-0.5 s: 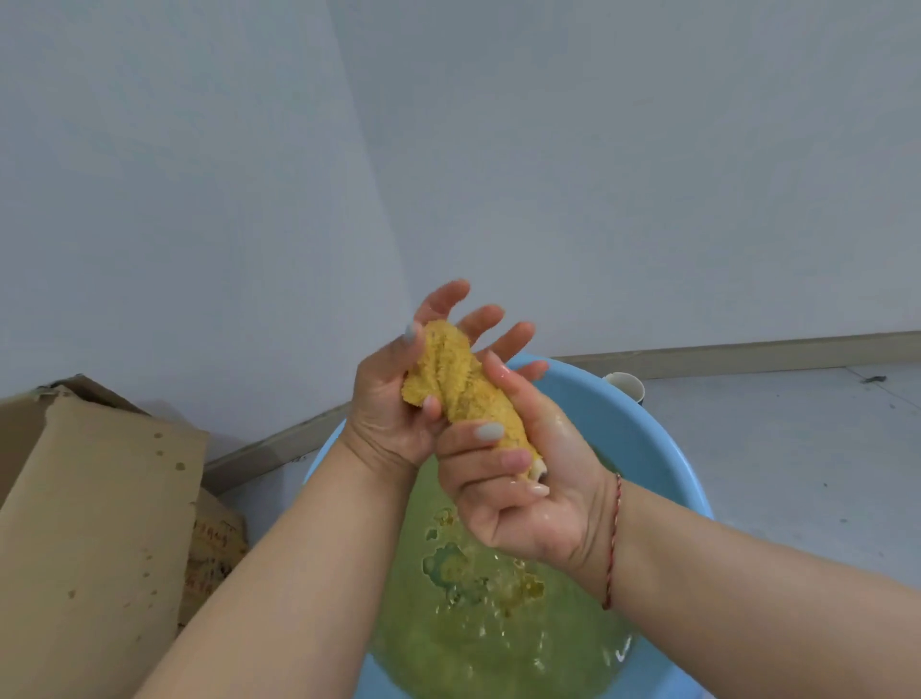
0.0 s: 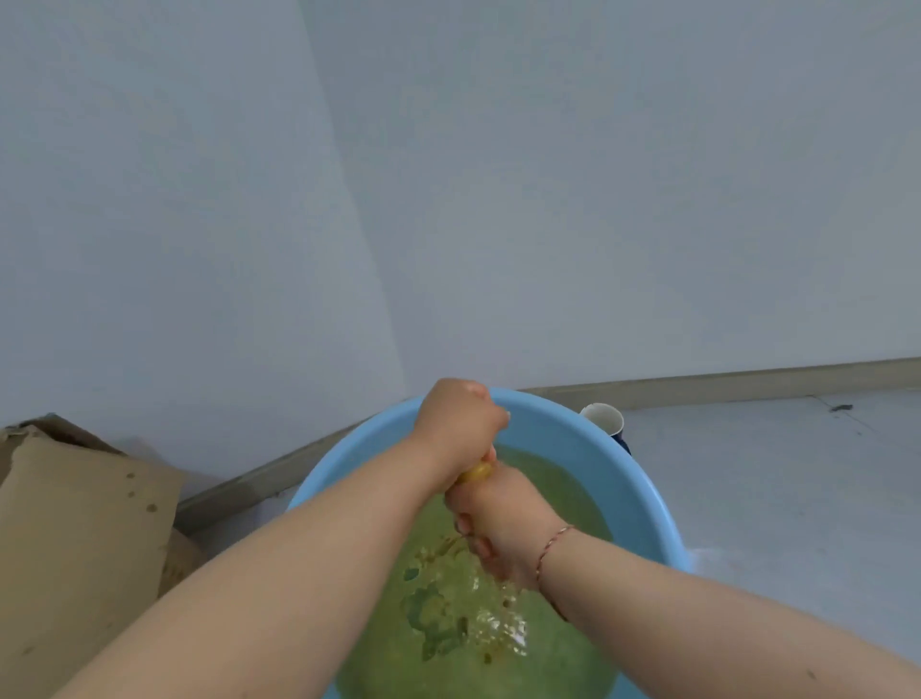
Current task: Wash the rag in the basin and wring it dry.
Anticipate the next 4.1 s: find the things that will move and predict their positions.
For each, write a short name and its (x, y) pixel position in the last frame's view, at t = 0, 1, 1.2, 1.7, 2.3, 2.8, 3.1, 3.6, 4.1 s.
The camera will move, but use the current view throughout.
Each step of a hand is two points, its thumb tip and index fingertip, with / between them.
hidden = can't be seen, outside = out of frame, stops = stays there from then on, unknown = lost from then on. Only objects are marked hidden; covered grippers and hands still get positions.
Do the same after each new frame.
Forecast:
yellow rag with white trim: (478, 470) (475, 465) (472, 431) (483, 428) (487, 473) (504, 439) (531, 392) (580, 386) (627, 405)
left hand: (497, 420)/(483, 422) (457, 403)/(462, 426) (457, 394)/(459, 412) (458, 430)/(445, 391) (455, 453)/(502, 425) (459, 376)/(489, 393) (466, 367)/(454, 347) (546, 357)/(547, 331) (550, 400)/(566, 386)
right hand: (455, 511)/(460, 502) (482, 491)/(499, 462) (467, 450)/(497, 448) (498, 435)/(507, 444) (506, 394)/(493, 393) (526, 359)/(521, 360) (561, 347)/(577, 301) (603, 333)/(595, 321) (638, 401)/(628, 382)

